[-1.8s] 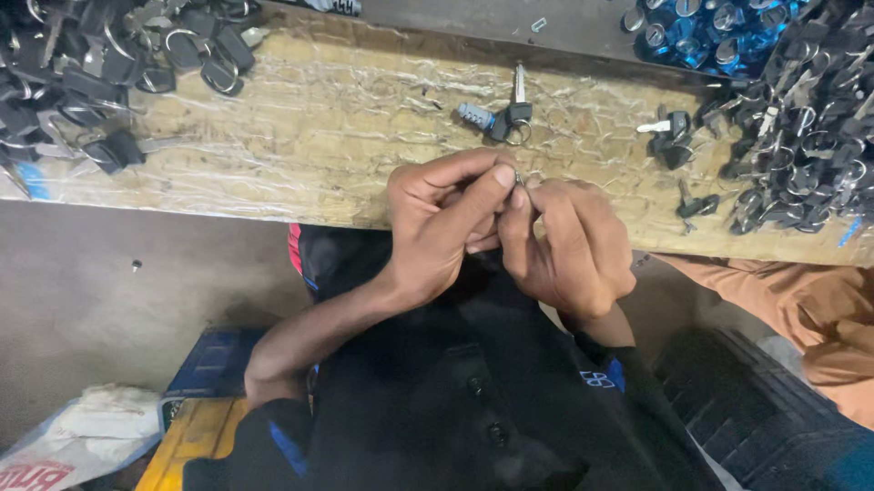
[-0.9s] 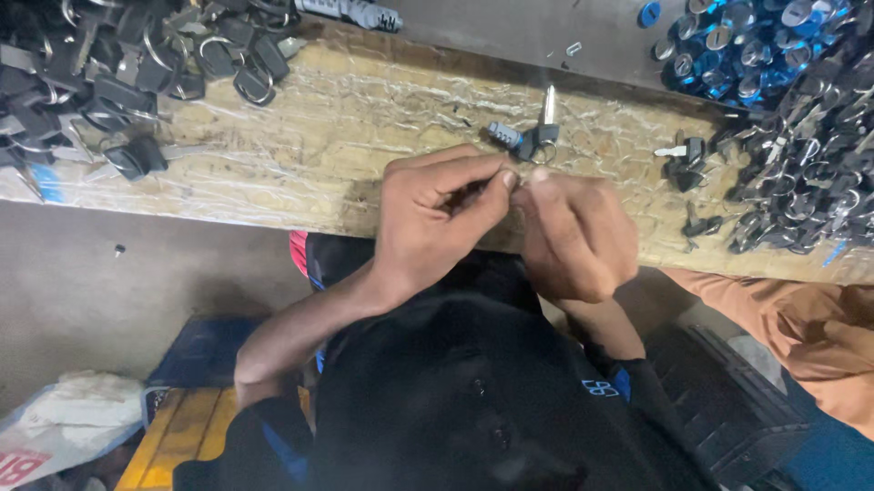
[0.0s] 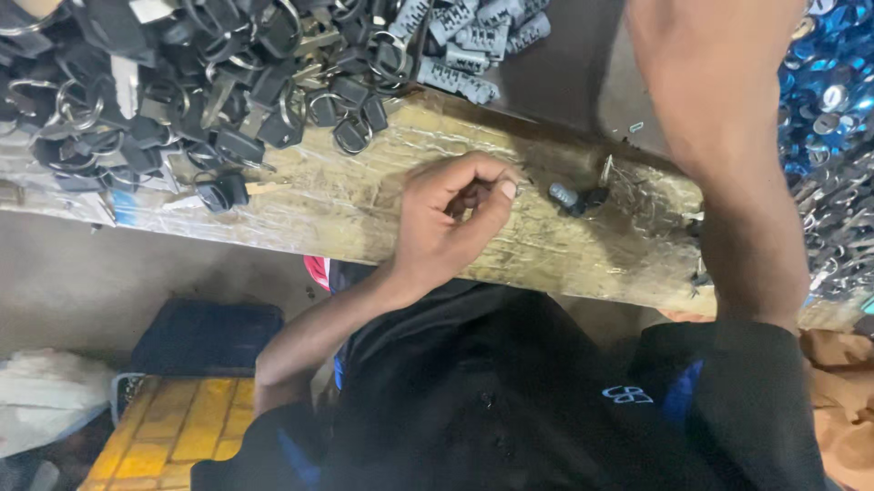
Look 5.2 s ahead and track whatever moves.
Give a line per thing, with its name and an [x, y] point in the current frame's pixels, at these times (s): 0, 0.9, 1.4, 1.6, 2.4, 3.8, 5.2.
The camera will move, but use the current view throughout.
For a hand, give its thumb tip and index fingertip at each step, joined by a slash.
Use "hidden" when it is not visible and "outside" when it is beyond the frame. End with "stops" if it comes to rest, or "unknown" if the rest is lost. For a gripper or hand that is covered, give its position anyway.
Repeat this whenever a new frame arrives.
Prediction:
lock cylinder with black keys on a ring: [579, 200] [579, 200] [579, 200] [579, 200] [579, 200] [579, 200] [592, 238]
grey lock cylinder: hidden [596, 249] [590, 258] [595, 264] [572, 232] [551, 306] [539, 216]
blue metal lock cap: hidden hidden hidden hidden hidden [568, 296] [548, 215]
left hand: [511, 184]/[511, 187] [592, 242]/[586, 253] [586, 254]/[571, 260] [585, 262]/[569, 265] [569, 224]/[568, 210] [569, 303]/[563, 287] [556, 228]/[551, 211]

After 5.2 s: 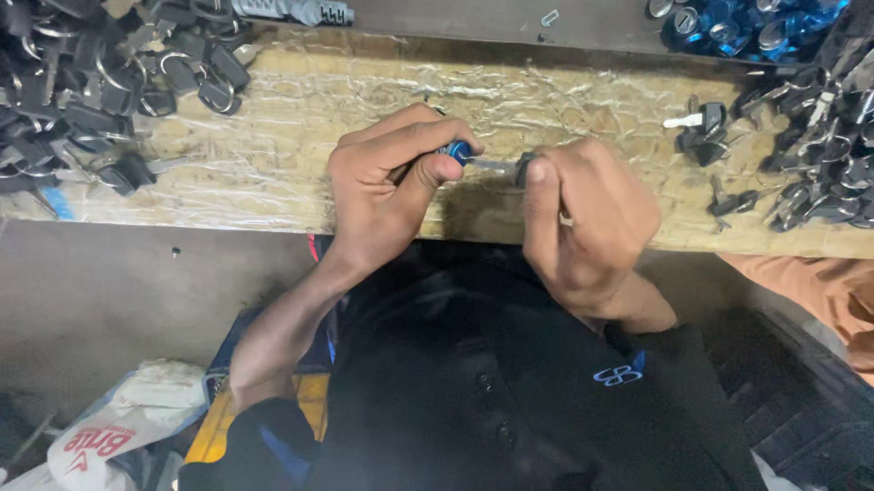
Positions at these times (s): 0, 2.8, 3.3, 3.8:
left hand: [468, 162]/[469, 146] [442, 123]/[441, 101] [441, 112]/[437, 108] [443, 120]/[440, 121]
right hand: [544, 162]/[541, 168] outside unknown

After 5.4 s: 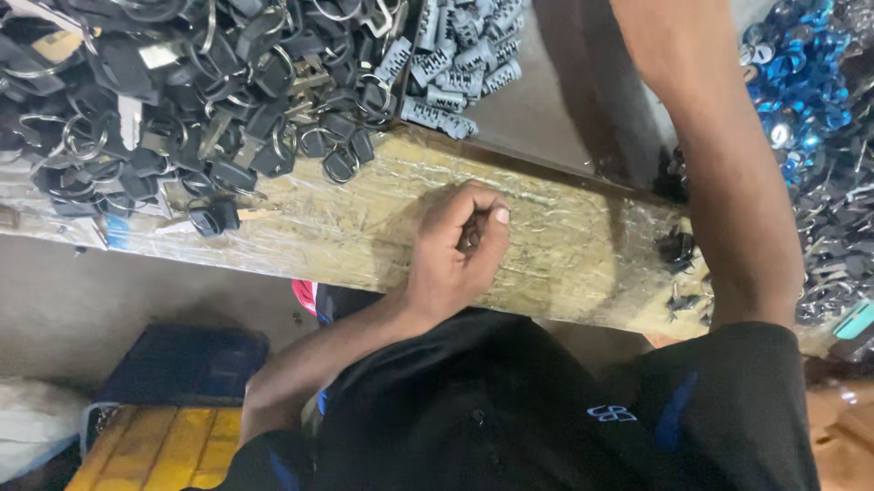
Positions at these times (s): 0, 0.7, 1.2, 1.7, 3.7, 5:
tiny metal lock part: hidden [505, 200] [531, 234] [550, 253] [483, 187] hidden
left hand: [507, 213]/[502, 217] [498, 197]/[496, 203] [515, 230]/[530, 234] [535, 250]/[548, 249] [474, 187]/[473, 195] [566, 266]/[551, 266]

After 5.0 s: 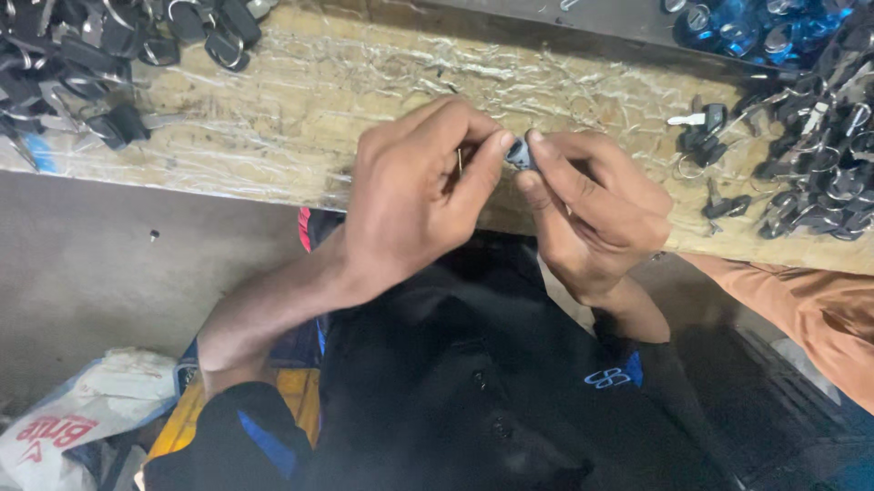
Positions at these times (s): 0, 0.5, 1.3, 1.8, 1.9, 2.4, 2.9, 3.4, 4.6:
grey lock cylinder: [518, 153] [469, 147] [481, 129] [468, 134] [484, 144] [528, 225] [547, 210] [536, 159] [519, 163]
blue metal lock cap: hidden hidden hidden hidden [613, 51] [545, 212] [555, 205] [543, 156] [525, 161]
pair of black keys on a ring: [702, 147] [702, 147] [702, 147] [702, 147] [702, 147] [702, 147] [702, 147] [766, 187] [540, 166]
left hand: [514, 139]/[497, 143] [474, 135]/[468, 129] [487, 136]/[475, 127] [474, 125]/[466, 117] [487, 142]/[479, 132] [512, 215]/[509, 202] [543, 208]/[549, 204] [537, 161]/[534, 148] [520, 174]/[531, 151]
right hand: [526, 169]/[539, 138] [646, 48]/[652, 50] [622, 2]/outside unknown

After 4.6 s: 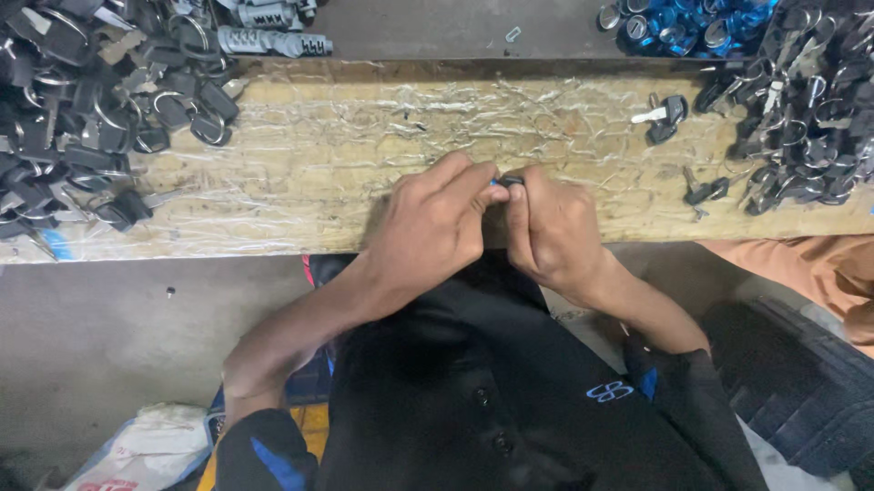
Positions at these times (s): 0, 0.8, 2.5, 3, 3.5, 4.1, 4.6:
grey lock cylinder: [490, 184] [493, 189] hidden [477, 137] stops
blue metal lock cap: [496, 181] hidden hidden [493, 139] stops
pair of black keys on a ring: [513, 181] [538, 187] hidden [525, 130] stops
tiny metal lock part: hidden hidden hidden hidden hidden [528, 180] [507, 184]
left hand: [495, 193]/[501, 170] [525, 186]/[525, 175] [486, 179]/[489, 147] [420, 137]/[425, 123] [421, 137]/[423, 142] [498, 180]/[498, 180] [495, 185]/[495, 189]
right hand: [514, 186]/[517, 180] [785, 490]/[710, 464] [503, 141]/[495, 122] unknown

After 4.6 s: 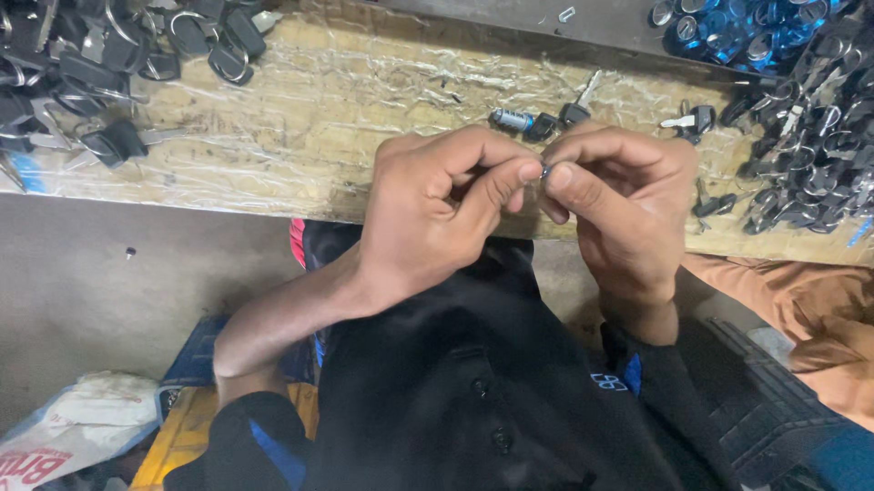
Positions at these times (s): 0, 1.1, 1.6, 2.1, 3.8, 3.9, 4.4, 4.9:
grey lock cylinder: hidden hidden hidden hidden hidden hidden [561, 30] [555, 174]
tiny metal lock part: [544, 170] [418, 106] hidden hidden hidden hidden hidden hidden
left hand: [534, 169]/[532, 173] [409, 108]/[412, 111] [430, 113]/[427, 115] [421, 106]/[426, 111] [465, 106]/[466, 103] [468, 105]/[468, 103] [467, 100]/[485, 111] [528, 164]/[538, 178]
right hand: [557, 173]/[553, 172] outside outside outside unknown

